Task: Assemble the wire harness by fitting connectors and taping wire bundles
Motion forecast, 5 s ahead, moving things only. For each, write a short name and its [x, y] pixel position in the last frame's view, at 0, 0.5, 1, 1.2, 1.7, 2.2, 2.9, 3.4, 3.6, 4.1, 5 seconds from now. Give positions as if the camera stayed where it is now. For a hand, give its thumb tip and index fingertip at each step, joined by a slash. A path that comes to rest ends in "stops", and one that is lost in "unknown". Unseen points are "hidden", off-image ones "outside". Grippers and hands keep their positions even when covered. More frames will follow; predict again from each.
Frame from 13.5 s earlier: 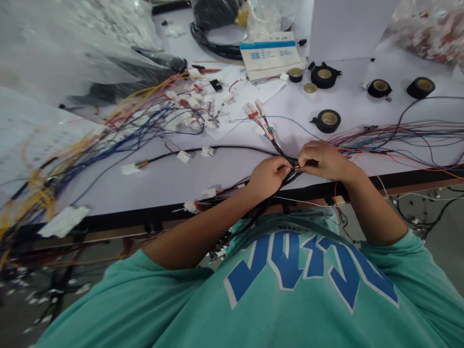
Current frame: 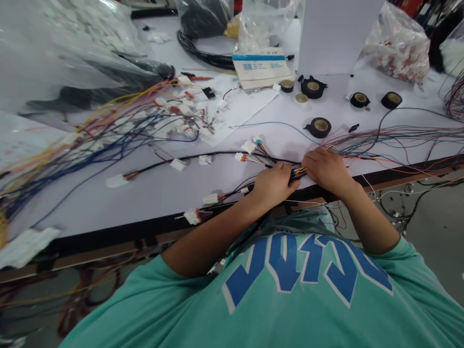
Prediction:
multicolored wire harness with black branches: [299, 172] [299, 171] [297, 173] [295, 174] [269, 180] [283, 169] [292, 169] [290, 175] [291, 175] [289, 173] [284, 151]
right hand: [307, 166]/[304, 169] [324, 158]/[322, 162] [288, 157]/[268, 156] [313, 147]/[299, 137] [241, 163]/[248, 172] [236, 160]/[235, 164] [224, 177]/[239, 178] [268, 133]/[263, 127] [294, 137]/[286, 126] [311, 166]/[314, 146] [364, 105]/[334, 114]

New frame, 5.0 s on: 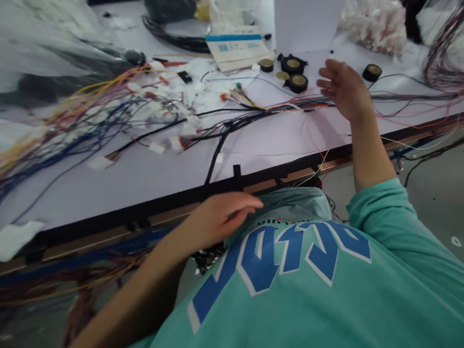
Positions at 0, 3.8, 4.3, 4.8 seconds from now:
thin white wire: [312, 177] [288, 152] [300, 162] [307, 157]
left hand: [250, 207]/[262, 208] [154, 175]/[158, 180] [265, 167]/[267, 155] [293, 155]/[291, 159]
right hand: [342, 68]/[314, 85] [372, 112]/[379, 107] [373, 114]/[377, 109] [381, 125]/[378, 125]

